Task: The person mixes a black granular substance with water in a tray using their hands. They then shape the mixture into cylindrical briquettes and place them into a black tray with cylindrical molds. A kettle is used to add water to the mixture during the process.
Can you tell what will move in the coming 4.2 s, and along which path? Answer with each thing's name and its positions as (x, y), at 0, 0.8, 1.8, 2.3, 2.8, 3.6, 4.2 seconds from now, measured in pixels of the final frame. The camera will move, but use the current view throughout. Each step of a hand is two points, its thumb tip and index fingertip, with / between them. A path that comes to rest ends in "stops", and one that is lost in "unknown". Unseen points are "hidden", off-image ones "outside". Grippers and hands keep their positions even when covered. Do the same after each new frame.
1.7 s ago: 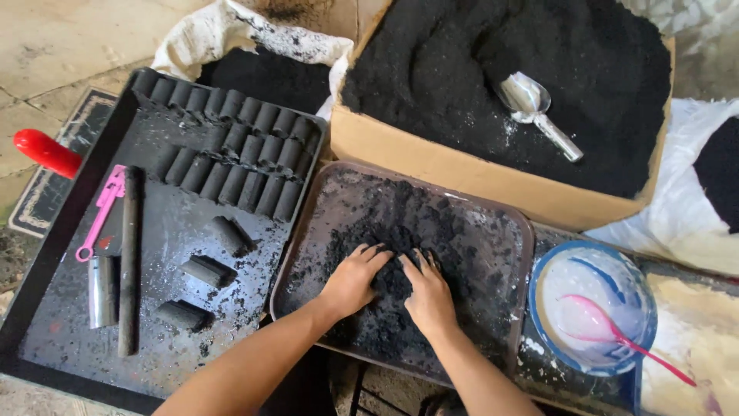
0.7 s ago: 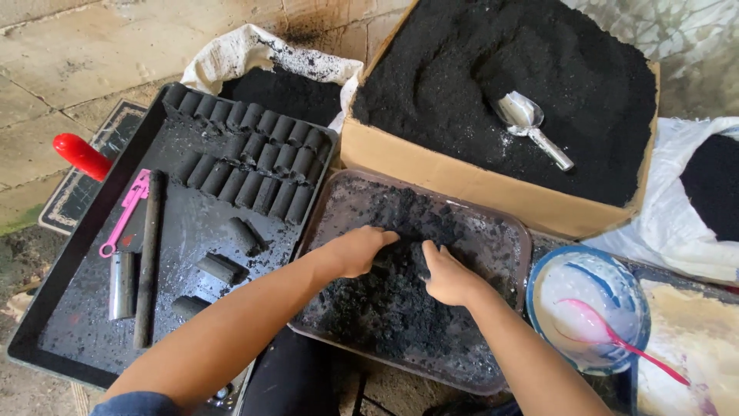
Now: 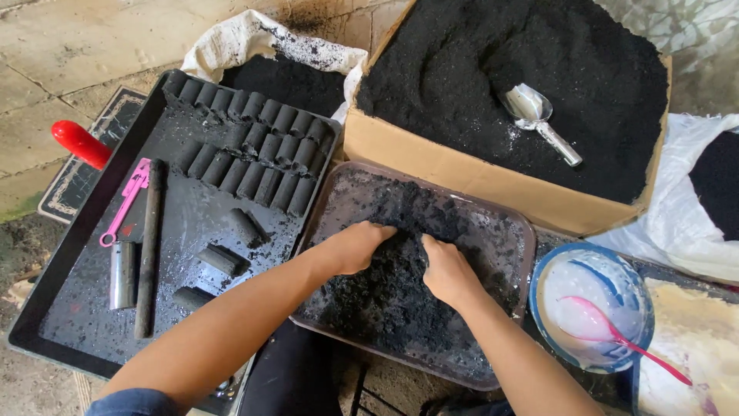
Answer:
left hand: (365, 249)/(391, 230) (367, 253)/(381, 243) (366, 282)/(387, 249) (384, 290)/(409, 250) (394, 249)/(410, 226) (392, 251)/(399, 239) (383, 258)/(401, 240)
right hand: (434, 265)/(424, 237) (420, 277)/(418, 256) (424, 289)/(413, 252) (418, 299)/(413, 263) (447, 263)/(441, 238) (430, 262)/(427, 244) (426, 265)/(425, 248)

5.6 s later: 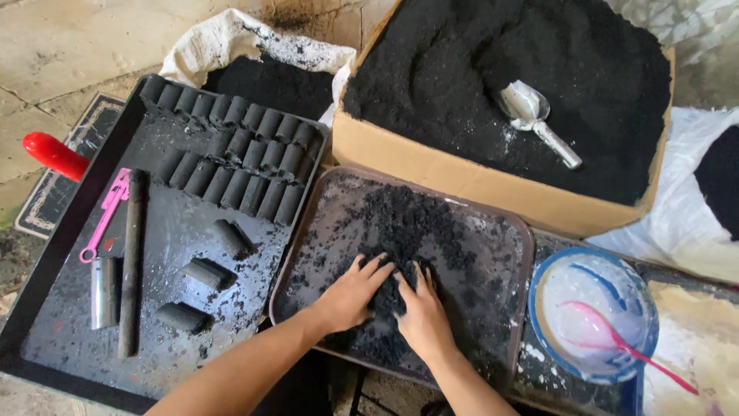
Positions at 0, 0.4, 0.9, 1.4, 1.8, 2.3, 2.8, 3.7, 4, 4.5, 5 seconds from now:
damp black charcoal mixture: (395, 257) (396, 268) (392, 279) (391, 278) (391, 278) (388, 275) (397, 271) (399, 264) (406, 261) (400, 259) (392, 255)
left hand: (371, 309)/(395, 264) (371, 269)/(396, 241) (382, 267)/(379, 246) (368, 250)/(388, 239) (366, 244)/(384, 235) (358, 262)/(380, 252) (355, 307)/(374, 269) (367, 310)/(373, 237) (383, 271)/(362, 205) (410, 230)/(409, 199) (367, 232)/(360, 192)
right hand: (396, 314)/(398, 272) (415, 280)/(411, 257) (419, 270)/(429, 245) (419, 281)/(421, 256) (424, 276)/(412, 246) (427, 288)/(412, 260) (424, 293)/(429, 273) (405, 319)/(432, 277) (438, 308)/(461, 265) (413, 231)/(413, 206) (413, 217)/(417, 211)

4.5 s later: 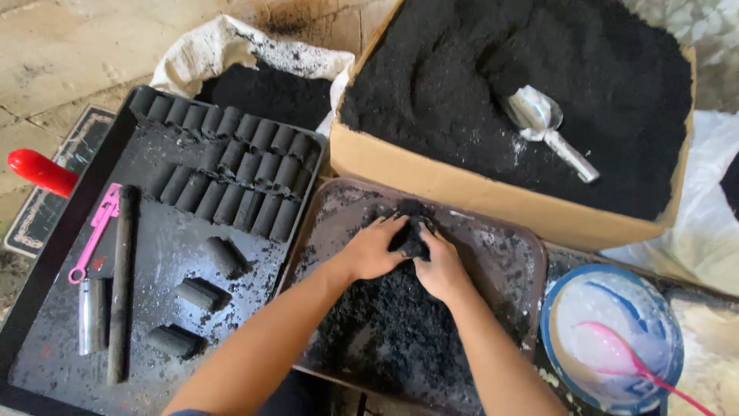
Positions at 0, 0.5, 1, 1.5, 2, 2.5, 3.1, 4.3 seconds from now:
damp black charcoal mixture: (402, 280) (393, 278) (379, 295) (385, 295) (393, 301) (382, 303) (398, 289) (395, 298)
left hand: (411, 250)/(410, 215) (364, 255)/(356, 209) (348, 331)/(371, 258) (359, 281)/(383, 251) (371, 261)/(390, 231) (352, 322)/(364, 249) (378, 307)/(400, 258) (357, 319)/(373, 265)
right hand: (415, 249)/(415, 221) (414, 235)/(419, 228) (405, 341)/(385, 273) (407, 289)/(391, 258) (414, 267)/(414, 248) (396, 297)/(404, 256) (415, 313)/(409, 277) (401, 335)/(416, 289)

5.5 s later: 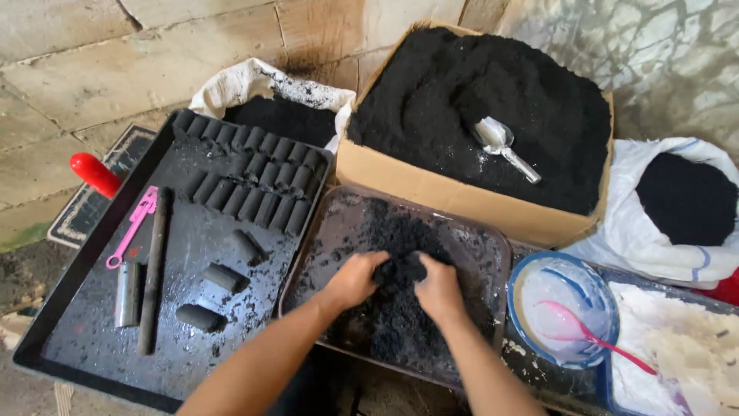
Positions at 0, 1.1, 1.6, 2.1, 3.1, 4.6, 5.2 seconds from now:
left hand: (381, 286)/(394, 267) (375, 267)/(385, 251) (378, 267)/(385, 252) (370, 267)/(385, 252) (377, 297)/(381, 255) (384, 284)/(395, 267) (381, 264)/(389, 243)
right hand: (418, 281)/(414, 256) (411, 274)/(414, 263) (417, 274)/(415, 268) (426, 276)/(425, 260) (411, 302)/(418, 273) (423, 286)/(413, 261) (417, 266)/(411, 257)

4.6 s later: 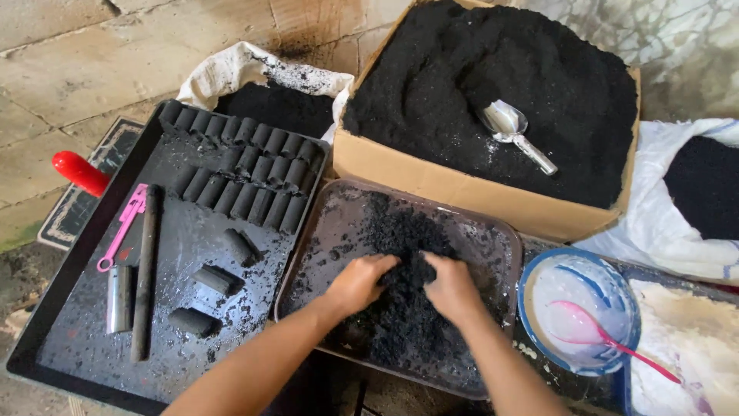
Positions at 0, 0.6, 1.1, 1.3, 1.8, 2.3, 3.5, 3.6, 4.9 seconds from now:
damp black charcoal mixture: (406, 275) (394, 277) (395, 277) (395, 278) (397, 279) (394, 276) (394, 258) (389, 258) (393, 283)
left hand: (383, 288)/(395, 271) (379, 267)/(388, 244) (373, 261)/(386, 244) (368, 258)/(387, 245) (388, 273)/(394, 214) (380, 295)/(392, 239) (382, 286)/(354, 226) (378, 288)/(372, 221) (361, 264)/(371, 253)
right hand: (425, 291)/(414, 263) (418, 269)/(412, 259) (421, 270)/(416, 256) (423, 270)/(415, 248) (404, 252)/(408, 226) (408, 283)/(401, 247) (398, 275)/(433, 261) (388, 265)/(411, 243) (425, 281)/(420, 254)

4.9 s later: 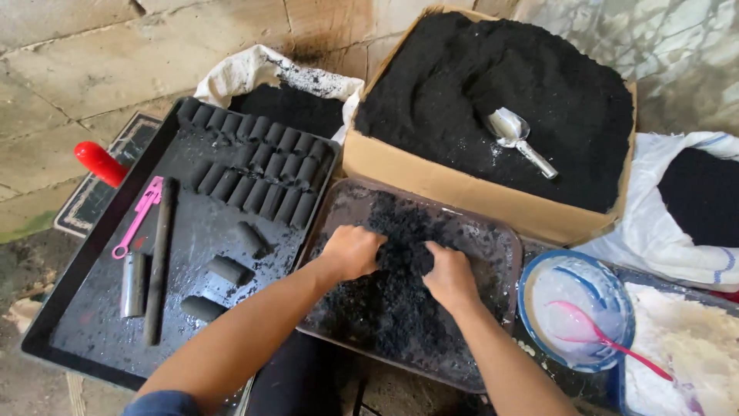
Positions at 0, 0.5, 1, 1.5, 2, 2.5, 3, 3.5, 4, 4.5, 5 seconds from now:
damp black charcoal mixture: (400, 275) (397, 272) (398, 272) (401, 267) (401, 263) (397, 262) (403, 267) (405, 259) (403, 269) (402, 266) (401, 262)
left hand: (370, 255)/(380, 245) (370, 264)/(392, 245) (384, 274)/(394, 239) (369, 271)/(379, 256) (394, 304)/(363, 246) (379, 284)/(385, 260) (380, 333)/(383, 264) (380, 271)/(395, 253) (387, 253)/(400, 220) (381, 251)/(396, 232) (379, 239)/(397, 228)
right hand: (430, 274)/(426, 249) (408, 288)/(414, 253) (415, 276)/(417, 250) (425, 281)/(430, 267) (416, 281)/(444, 268) (406, 283)/(407, 259) (418, 328)/(416, 284) (430, 282)/(420, 255) (426, 263)/(430, 251) (426, 258)/(427, 244) (430, 249)/(426, 229)

